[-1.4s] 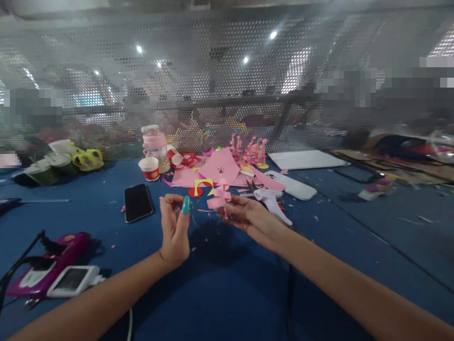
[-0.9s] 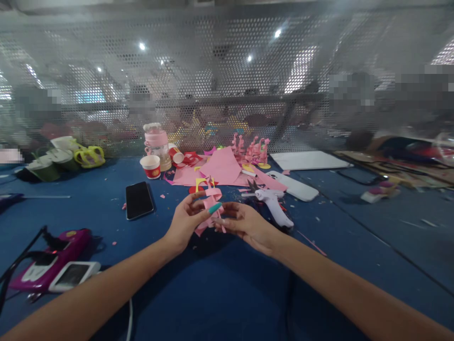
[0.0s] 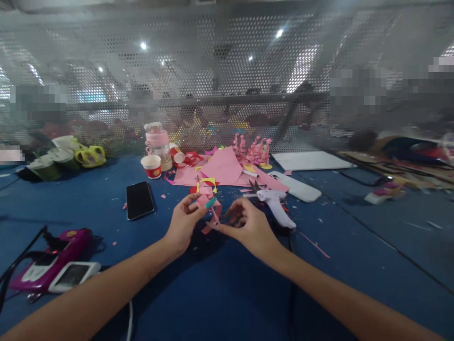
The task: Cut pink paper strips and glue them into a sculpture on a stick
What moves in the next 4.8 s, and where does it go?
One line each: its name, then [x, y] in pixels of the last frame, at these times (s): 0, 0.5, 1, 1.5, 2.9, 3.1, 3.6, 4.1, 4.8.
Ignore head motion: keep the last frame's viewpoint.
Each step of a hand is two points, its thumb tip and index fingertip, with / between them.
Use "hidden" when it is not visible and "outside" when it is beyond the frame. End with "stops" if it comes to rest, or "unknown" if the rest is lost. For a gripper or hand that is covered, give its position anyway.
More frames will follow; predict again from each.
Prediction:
pink paper strip sculpture on a stick: [209, 202] [208, 205] [206, 205] [206, 205] [222, 190] [221, 191] [214, 198] [217, 197] [224, 190]
left hand: [212, 204]/[203, 195] [214, 208]/[207, 197] [216, 210]/[209, 195] [216, 209]/[207, 192] [194, 193]/[216, 198] [198, 195]/[209, 202] [220, 217]/[216, 205] [219, 217]/[220, 198] [204, 205]/[214, 194]
right hand: [213, 225]/[229, 213] [215, 224]/[214, 230] [218, 228]/[221, 236] [218, 228]/[224, 238] [226, 208]/[230, 216] [226, 210]/[229, 216] [218, 222]/[220, 226] [222, 215]/[225, 220] [224, 213]/[227, 215]

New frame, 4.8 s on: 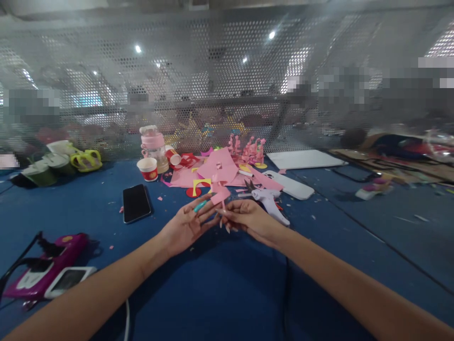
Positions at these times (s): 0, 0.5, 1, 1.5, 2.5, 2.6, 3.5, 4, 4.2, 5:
pink paper strip sculpture on a stick: [219, 191] [213, 198] [207, 200] [204, 201] [205, 200] [205, 199] [207, 203] [207, 200] stops
left hand: [199, 206]/[210, 196] [216, 216]/[211, 201] [215, 214]/[210, 196] [216, 212]/[212, 201] [214, 211]/[208, 197] [212, 208]/[207, 197] [214, 220]/[215, 206] [215, 218]/[214, 207] [213, 213]/[212, 207] [213, 210]/[213, 205]
right hand: [219, 213]/[222, 216] [213, 224]/[214, 225] [212, 225]/[217, 227] [209, 226]/[214, 228] [209, 223]/[214, 227] [209, 223]/[214, 226] [213, 227]/[215, 225] [213, 226]/[220, 228] [211, 224]/[220, 226] [210, 220]/[218, 224]

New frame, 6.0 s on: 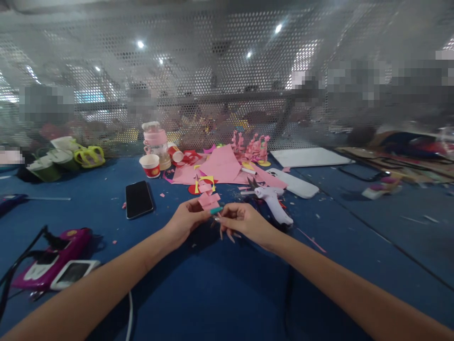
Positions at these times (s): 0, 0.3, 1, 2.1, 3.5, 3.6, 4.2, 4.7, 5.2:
pink paper strip sculpture on a stick: [208, 198] [207, 199] [208, 198] [206, 194] [199, 189] [196, 187] [197, 188] [198, 185] [198, 189]
white hot glue gun: [270, 195] [270, 195] [270, 195] [270, 195] [269, 181] [249, 182] [244, 193] stops
left hand: [217, 212]/[215, 202] [217, 211]/[216, 199] [218, 212]/[216, 203] [220, 211]/[222, 215] [215, 205]/[211, 208] [214, 204]/[210, 208] [213, 205]/[211, 206] [212, 204]/[209, 206] [210, 203]/[206, 204]
right hand: [214, 219]/[220, 222] [214, 218]/[221, 221] [212, 222]/[216, 221] [210, 217]/[211, 218] [257, 189]/[257, 192] [248, 193]/[247, 194] [232, 204]/[229, 201] [229, 205]/[233, 214] [232, 200]/[237, 213]

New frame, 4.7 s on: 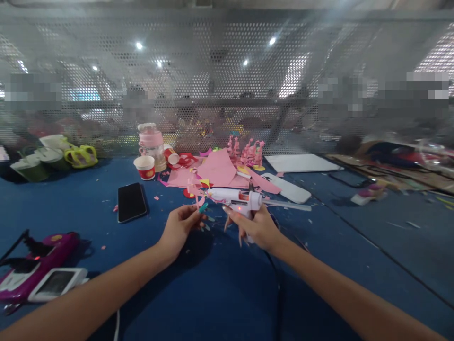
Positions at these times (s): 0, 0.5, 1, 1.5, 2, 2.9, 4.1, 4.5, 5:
white hot glue gun: [238, 199] [238, 196] [235, 198] [235, 202] [234, 202] [233, 204] [256, 187] [249, 200] [250, 199]
left hand: [207, 209]/[204, 210] [204, 208]/[201, 208] [203, 209]/[200, 210] [204, 211]/[203, 209] [204, 210]/[196, 205] [202, 211]/[195, 206] [205, 209]/[193, 204] [202, 209]/[185, 207] [210, 214]/[189, 213]
right hand: [224, 210]/[227, 220] [227, 205]/[232, 218] [229, 206]/[231, 221] [224, 215]/[233, 224] [223, 216]/[233, 223] [223, 219]/[235, 227] [245, 196]/[245, 203] [249, 208]/[260, 199] [217, 213]/[210, 212]

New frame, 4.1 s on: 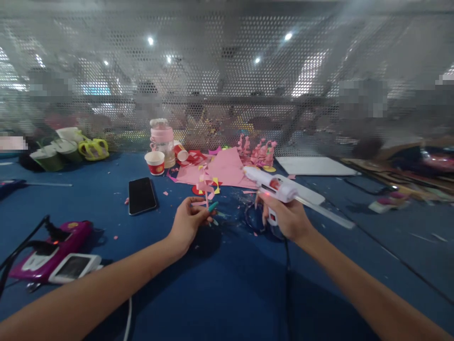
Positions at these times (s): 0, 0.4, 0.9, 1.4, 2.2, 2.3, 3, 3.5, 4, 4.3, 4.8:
pink paper strip sculpture on a stick: [205, 185] [204, 186] [212, 189] [215, 191] [220, 188] [222, 185] [230, 188] [225, 183] [220, 188] [213, 196] [211, 198]
white hot glue gun: [272, 186] [261, 199] [267, 197] stops
left hand: [215, 206]/[203, 200] [212, 205]/[195, 202] [222, 210]/[199, 208] [226, 215]/[202, 211] [208, 201]/[197, 201] [196, 194]/[191, 196] [218, 216]/[219, 204] [208, 198]/[205, 198] [219, 206]/[213, 212] [218, 214]/[212, 220] [219, 214]/[214, 221]
right hand: [258, 194]/[257, 202] [260, 207]/[272, 199] [228, 210]/[221, 208] [226, 218]/[215, 212] [230, 207]/[222, 206] [230, 205]/[223, 204] [241, 201]/[241, 199] [238, 203]/[235, 201] [237, 207]/[230, 204] [237, 217]/[228, 212] [234, 222]/[226, 215]

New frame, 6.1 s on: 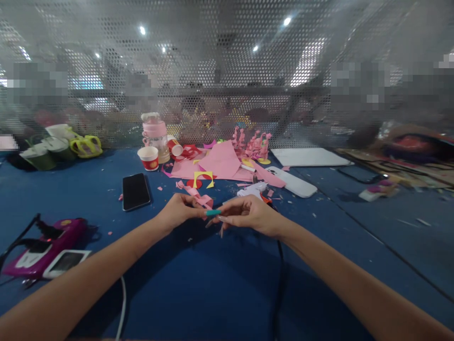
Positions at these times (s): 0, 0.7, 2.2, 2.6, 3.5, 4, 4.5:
pink paper strip sculpture on a stick: [198, 197] [205, 190] [210, 186] [208, 187] [214, 186] [212, 190] [205, 194]
left hand: [212, 213]/[205, 214] [211, 208]/[198, 188] [214, 206]/[209, 211] [213, 204]/[208, 212] [214, 205]/[203, 196] [214, 211]/[203, 216] [216, 210]/[200, 225]
right hand: [223, 222]/[214, 216] [224, 209]/[218, 204] [208, 214]/[206, 211] [206, 214]/[204, 211] [210, 211]/[209, 215] [215, 220]/[213, 221] [212, 222]/[203, 222]

